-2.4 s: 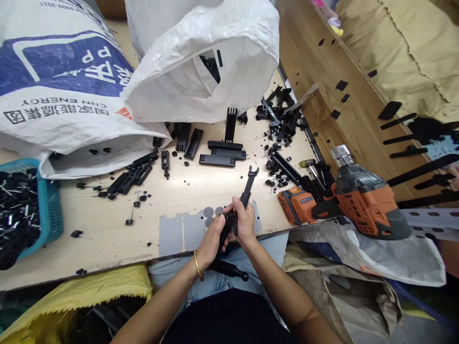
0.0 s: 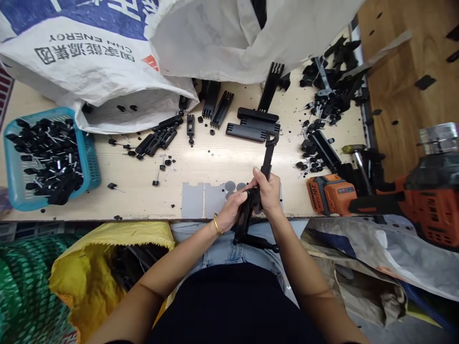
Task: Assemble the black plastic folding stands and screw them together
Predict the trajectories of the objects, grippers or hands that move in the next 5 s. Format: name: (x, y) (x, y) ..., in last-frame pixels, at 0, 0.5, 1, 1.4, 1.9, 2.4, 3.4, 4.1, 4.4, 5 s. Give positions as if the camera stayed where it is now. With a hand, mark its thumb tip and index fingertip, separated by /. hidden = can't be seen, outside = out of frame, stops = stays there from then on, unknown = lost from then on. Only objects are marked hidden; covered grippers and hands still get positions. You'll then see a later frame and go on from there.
black plastic folding stand: (252, 201) (250, 208) (250, 208) (253, 199) (259, 191) (247, 180) (250, 210) (241, 153) (236, 153) (236, 153)
black slotted stand base bar: (247, 133) (247, 133) (247, 133) (247, 133) (247, 133) (247, 133) (247, 133) (265, 124) (253, 191) (249, 194)
short black ball-end link: (191, 127) (191, 127) (191, 127) (191, 127) (191, 127) (191, 127) (191, 127) (191, 127) (190, 124) (221, 184)
left hand: (247, 192)/(257, 192) (261, 204)/(257, 195) (257, 206)/(255, 195) (256, 187)/(260, 202) (259, 203)/(259, 183) (241, 192)/(242, 164) (258, 217)/(252, 186) (256, 167)/(255, 144) (202, 129)/(191, 118) (220, 186)/(220, 180)
right hand: (254, 169)/(250, 187) (272, 180)/(258, 196) (273, 181)/(257, 196) (270, 166)/(259, 184) (284, 161)/(272, 176) (270, 181)/(277, 168) unknown

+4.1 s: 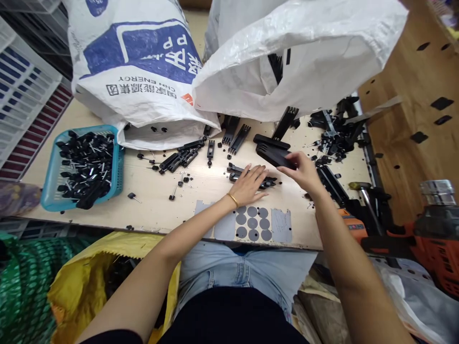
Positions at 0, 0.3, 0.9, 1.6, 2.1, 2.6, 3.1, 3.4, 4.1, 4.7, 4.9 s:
black slotted stand base bar: (276, 157) (262, 217) (257, 220) (265, 207) (254, 212) (254, 213) (256, 212) (257, 214) (255, 210) stops
short black ball-end link: (211, 151) (209, 149) (231, 206) (237, 204) (243, 205) stops
left hand: (266, 193)/(266, 173) (219, 155)/(211, 144) (230, 209)/(230, 202) (237, 206)/(238, 199) (246, 209)/(243, 197) (247, 208)/(246, 200) (247, 205)/(247, 196) (250, 207)/(252, 200) (252, 204)/(253, 199) stops
right hand: (276, 171)/(283, 162) (267, 222)/(271, 213) (266, 217)/(261, 214) (260, 213)/(264, 202) (253, 221)/(253, 202) (253, 222)/(253, 202) (255, 222)/(255, 202) (255, 225)/(256, 204) (254, 220)/(254, 198) (254, 220)/(255, 196) (252, 221)/(253, 200)

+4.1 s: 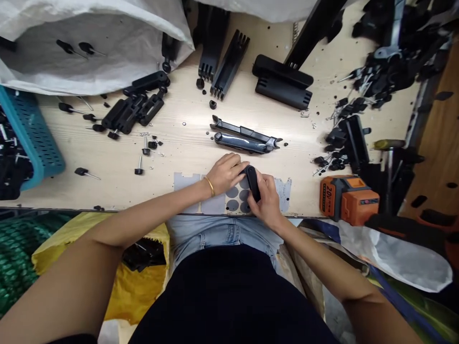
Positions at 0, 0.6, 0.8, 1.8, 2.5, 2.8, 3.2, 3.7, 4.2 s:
black slotted stand base bar: (252, 183) (250, 185) (248, 181) (238, 186) (242, 185) (241, 187) (239, 206) (241, 199) (241, 215)
short black ball-end link: (243, 171) (242, 177) (240, 173) (221, 174) (243, 218) (243, 221) (240, 242) (244, 236) (245, 248)
black forked stand arm: hidden hidden hidden (394, 34) (312, 178) (293, 172) (288, 184) (296, 183) (309, 195)
left hand: (248, 176)/(251, 167) (247, 174)/(251, 164) (245, 174)/(251, 165) (222, 173)/(227, 160) (250, 201)/(247, 193) (250, 202)/(249, 194) (248, 221)/(245, 208) (261, 220)/(253, 218) (255, 229)/(255, 226)
right hand: (251, 193)/(252, 168) (250, 193)/(253, 167) (248, 195)/(250, 171) (385, 58)/(405, 45) (301, 182)/(276, 188) (286, 176)/(266, 187) (279, 197)/(268, 206) (285, 191)/(271, 203) (298, 211)/(280, 224)

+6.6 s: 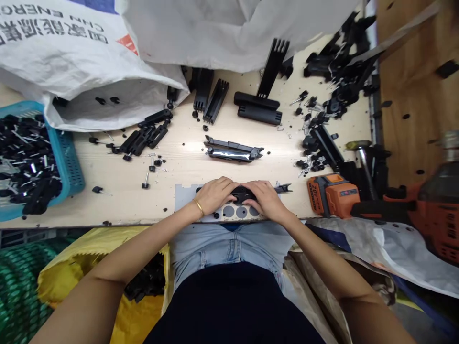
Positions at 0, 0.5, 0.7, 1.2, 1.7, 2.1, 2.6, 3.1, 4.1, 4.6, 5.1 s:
black slotted stand base bar: (240, 193) (231, 183) (231, 181) (223, 180) stops
short black ball-end link: (214, 211) (216, 203) (217, 198) (210, 194) stops
black forked stand arm: (271, 191) (264, 185) (264, 185) (264, 185) (264, 185) (264, 185) (264, 185) (264, 185) (264, 185) (260, 185) (261, 188)
black slotted stand base bar: (260, 115) (260, 115) (260, 115) (255, 116) (237, 121) stops
short black ball-end link: hidden hidden hidden (161, 127) (165, 132) (159, 131) (159, 137) (160, 143) stops
black-headed thumb screw: hidden hidden hidden hidden hidden hidden hidden (108, 144) (122, 159) (191, 176) hidden
left hand: (237, 198)/(237, 186) (242, 191)/(250, 177) (220, 176)/(228, 165) (168, 133)/(169, 123) (164, 140)/(170, 126) (169, 131)/(171, 124) (179, 110)/(181, 93) (100, 149)/(101, 137) (123, 163)/(124, 153) (192, 177)/(196, 175) (200, 180)/(207, 175)
right hand: (242, 203)/(239, 187) (314, 100)/(314, 89) (295, 102)/(292, 101) (285, 127)/(281, 128) (285, 139)/(281, 137) (275, 135)/(272, 132) (286, 139)/(284, 134) (287, 141)/(289, 134) (263, 174)/(264, 168) (241, 180)/(240, 178) (239, 181)/(238, 177)

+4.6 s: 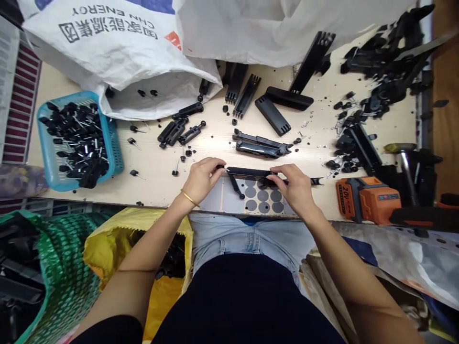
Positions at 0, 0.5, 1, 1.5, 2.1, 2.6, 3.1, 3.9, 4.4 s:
black slotted stand base bar: (250, 173) (251, 175) (251, 172) (259, 175) (276, 204) (270, 214) (266, 215) (270, 215) (268, 186)
short black ball-end link: (236, 186) (235, 187) (232, 187) (241, 198) (280, 239) (271, 240) (274, 242) (272, 239) hidden
black forked stand arm: (288, 182) (289, 185) (287, 185) (296, 181) (317, 171) (318, 178) (301, 168) (317, 172) (305, 171)
left hand: (223, 168)/(226, 166) (227, 172)/(233, 168) (238, 181)/(243, 162) (256, 181)/(255, 172) (274, 213)/(272, 199) (279, 190)/(282, 201) (270, 186)/(280, 196) (280, 189)/(283, 194) (267, 194)/(276, 163)
right hand: (270, 175)/(269, 173) (268, 176)/(266, 172) (268, 187)/(270, 169) (276, 187)/(283, 168) (307, 167)/(291, 184) (302, 173)/(281, 187) (284, 169)/(272, 188) (303, 169)/(283, 186) (301, 185)/(315, 171)

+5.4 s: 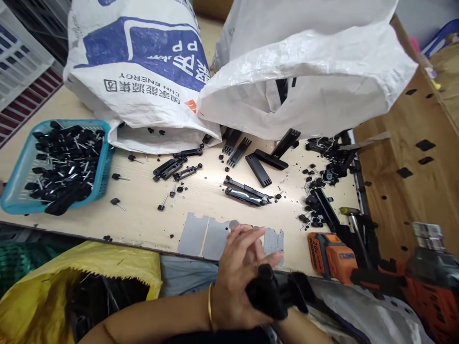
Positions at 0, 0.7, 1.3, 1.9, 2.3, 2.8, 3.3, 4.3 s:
black slotted stand base bar: (276, 291) (248, 173) stops
black slotted stand base bar: (259, 170) (279, 186) (260, 228) (246, 226) (246, 229) (248, 228) (248, 228) (255, 236)
short black ball-end link: (173, 169) (173, 169) (176, 171) (238, 225) (235, 226) (240, 226) (239, 218) (238, 222)
left hand: (275, 297)/(274, 248) (261, 197)/(268, 175) (178, 183)/(180, 173) (238, 227)/(239, 212) (240, 225)/(240, 215) (241, 219)/(242, 200) (242, 221)/(250, 205) (241, 220)/(249, 212)
right hand: (262, 231)/(241, 231) (274, 195)/(278, 182) (268, 220)/(279, 217) (245, 231)/(246, 215) (244, 232)/(244, 215) (245, 231)/(245, 214) (246, 231)/(245, 214) (325, 168)/(332, 163)

